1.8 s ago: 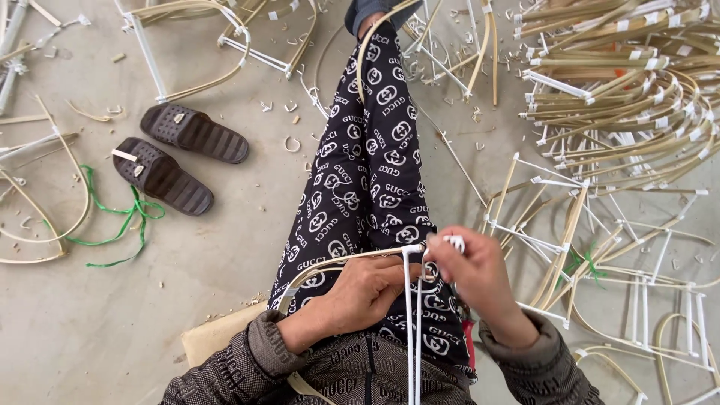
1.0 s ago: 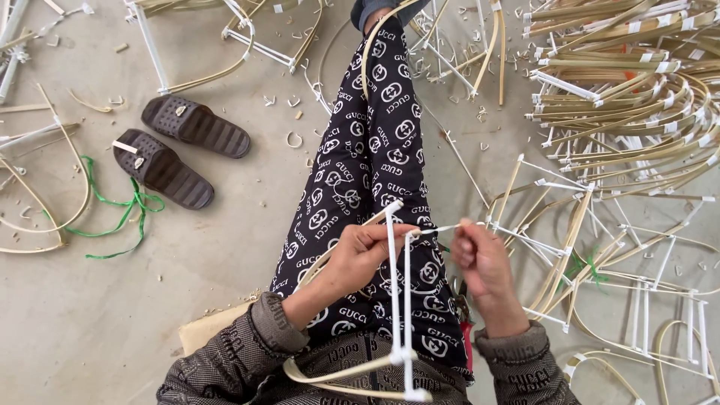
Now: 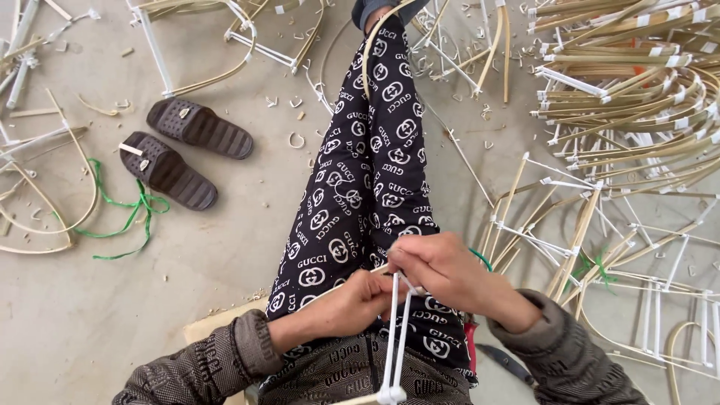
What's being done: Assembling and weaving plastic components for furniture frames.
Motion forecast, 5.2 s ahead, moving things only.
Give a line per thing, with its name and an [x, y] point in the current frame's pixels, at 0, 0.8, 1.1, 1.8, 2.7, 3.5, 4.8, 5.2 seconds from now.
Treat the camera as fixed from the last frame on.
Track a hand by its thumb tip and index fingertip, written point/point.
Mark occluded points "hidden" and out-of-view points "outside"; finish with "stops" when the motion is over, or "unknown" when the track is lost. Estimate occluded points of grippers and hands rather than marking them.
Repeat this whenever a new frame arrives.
U-shaped bamboo frame with double white crossbar: [380, 337] [363, 290] [362, 255] [365, 240] [365, 233] [357, 289] [361, 262] [351, 244]
left hand: [395, 297]/[420, 295] [385, 271]/[400, 265] [375, 238]/[395, 224] [377, 234]/[392, 222] [379, 237]/[390, 221] [381, 237]/[396, 220] [380, 234]/[393, 220] [370, 221]/[381, 212]
right hand: [397, 255]/[396, 267] [438, 240]/[434, 254] [439, 235]/[434, 248] [401, 236]/[398, 235] [402, 235]/[397, 232] [411, 246]/[404, 237] [399, 235]/[394, 226] [426, 263]/[412, 257]

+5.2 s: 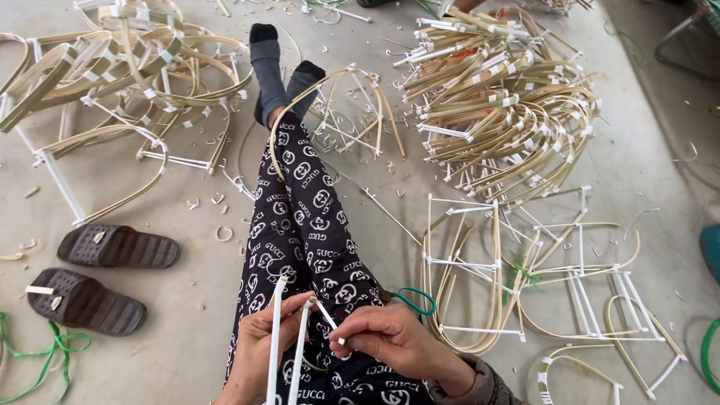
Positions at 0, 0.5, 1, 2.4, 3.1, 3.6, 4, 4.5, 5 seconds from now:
U-shaped bamboo frame with double white crossbar: [283, 343] [314, 364] [309, 342] [329, 387] [295, 393] [306, 397] [297, 373] [328, 371] [289, 393]
left hand: [303, 312]/[314, 299] [325, 309]/[337, 298] [315, 308]/[321, 292] [329, 325]/[340, 305] [324, 327]/[338, 314] [329, 340]/[344, 322] [323, 342]/[337, 327] [337, 355]/[346, 356] [299, 366]/[312, 368]
right hand: [348, 343]/[335, 341] [352, 314]/[350, 306] [332, 301]/[338, 298] [334, 322]/[324, 305] [359, 314]/[352, 293] [359, 332]/[364, 343] [350, 342]/[348, 356] [332, 346]/[326, 334] [220, 355]/[218, 344]

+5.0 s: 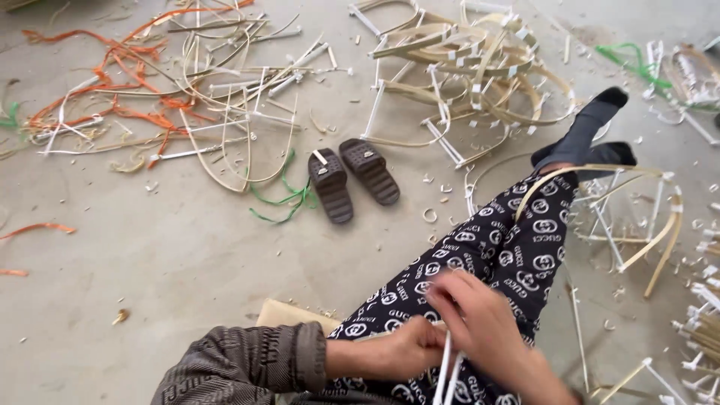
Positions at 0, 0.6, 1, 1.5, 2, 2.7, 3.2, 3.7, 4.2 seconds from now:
U-shaped bamboo frame with double white crossbar: [443, 369] [415, 376] [427, 382] [459, 375] [449, 365] [441, 371] [431, 349] [470, 309] [493, 296]
green-handled scissors: outside outside outside [549, 395] [556, 396] outside outside [577, 358] [577, 358]
left hand: [453, 357]/[459, 368] [454, 347]/[464, 356] [469, 363]/[470, 379] [488, 355]/[505, 354] [492, 346]/[501, 346] [493, 356]/[512, 357] [483, 301]/[496, 296] [483, 261]/[499, 245] [476, 310]/[502, 290]
right hand: [433, 296]/[434, 287] [467, 329]/[462, 321] [477, 342]/[481, 335] [541, 391]/[551, 392] [538, 399]/[564, 397] outside outside [491, 397]/[477, 350] [526, 342]/[508, 339]

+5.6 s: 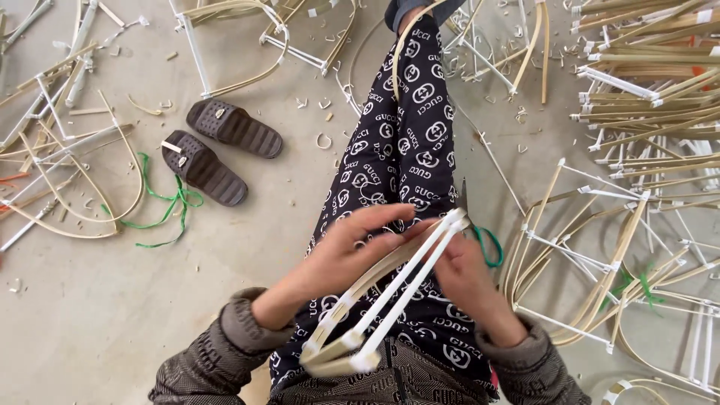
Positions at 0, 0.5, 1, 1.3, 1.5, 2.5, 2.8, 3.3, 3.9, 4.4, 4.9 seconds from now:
U-shaped bamboo frame with double white crossbar: [377, 295] [402, 339] [381, 380] [376, 396] [375, 400] [372, 338] [356, 332] [345, 319] [397, 343] [396, 341] [395, 336]
green-handled scissors: [481, 236] [481, 236] [481, 236] [481, 236] [481, 236] [489, 223] [484, 228] stops
red-handled pruning shears: [498, 310] [498, 310] [498, 310] [498, 310] [498, 310] [498, 310] [498, 310] [508, 309] [507, 272] [466, 274] [454, 272]
left hand: [396, 238]/[409, 211] [418, 285]/[435, 283] [409, 324]/[416, 326] [406, 330]/[412, 331] [406, 329]/[414, 331] [395, 273]/[411, 259] [390, 272]/[402, 256] [388, 267]/[406, 252] [410, 286]/[429, 274] stops
right hand: [430, 243]/[414, 232] [456, 268]/[451, 265] [426, 327]/[432, 331] [423, 330]/[432, 336] [423, 330]/[430, 335] [493, 246]/[498, 231] [484, 244]/[494, 230] [493, 331]/[486, 333] [489, 321]/[486, 292] [458, 316]/[455, 297] [450, 310]/[446, 290]

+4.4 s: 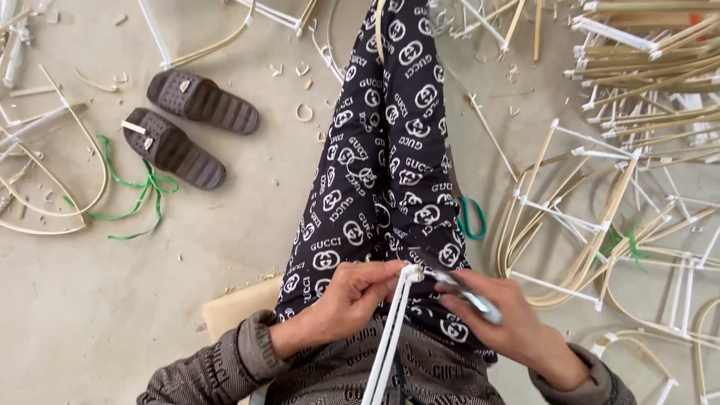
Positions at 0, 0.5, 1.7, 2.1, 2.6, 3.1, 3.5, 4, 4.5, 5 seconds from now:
U-shaped bamboo frame with double white crossbar: [385, 334] [383, 333] [355, 333] [356, 336] [358, 335] [342, 333] [329, 216] [373, 299] [363, 301] [314, 266]
red-handled pruning shears: [461, 292] [448, 282] [474, 283] [424, 282] [421, 277] [414, 237] [442, 214] [420, 209] [450, 226] [444, 210]
left hand: [395, 280]/[413, 264] [398, 276]/[416, 261] [389, 269]/[407, 256] [383, 271]/[401, 254] [383, 276]/[402, 259] [369, 272]/[387, 257] [256, 171]/[247, 124] [385, 247]/[403, 221] [376, 237]/[395, 208] [336, 192]/[344, 172]
right hand: [447, 303]/[443, 284] [439, 297]/[434, 277] [453, 285]/[454, 249] [435, 300]/[429, 247] [416, 284]/[414, 248] [407, 247]/[411, 237] [416, 245]/[402, 215] [390, 236]/[388, 214] [436, 241]/[452, 203] [430, 233]/[453, 187]

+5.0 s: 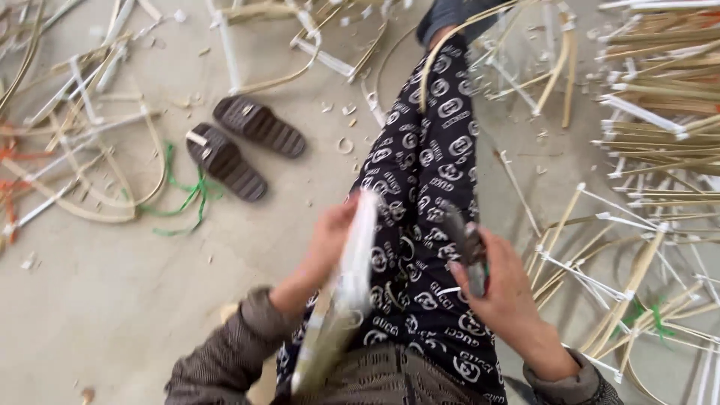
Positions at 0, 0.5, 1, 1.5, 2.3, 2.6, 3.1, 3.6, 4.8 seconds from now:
U-shaped bamboo frame with double white crossbar: [343, 287] [392, 193] [475, 203] [438, 202] outside stops
red-handled pruning shears: [467, 247] [411, 293] stops
open curved bamboo frame with white struts: [501, 45] [501, 45] [501, 45] [501, 45] [501, 45] outside hidden outside [415, 205]
left hand: [367, 223]/[376, 205] [315, 168]/[308, 123] [420, 315]/[435, 306] [387, 244]/[393, 213] [394, 93]/[375, 71] [423, 87]/[408, 65] [410, 90]/[431, 72] [256, 129]/[276, 109] [391, 153]/[395, 115]
right hand: [452, 268]/[476, 226] [449, 247]/[448, 222] [467, 226]/[465, 207] [477, 245]/[475, 228] [465, 255]/[458, 242] [450, 273]/[446, 259] [473, 256]/[466, 245] [567, 178]/[554, 156] [433, 271]/[421, 268]

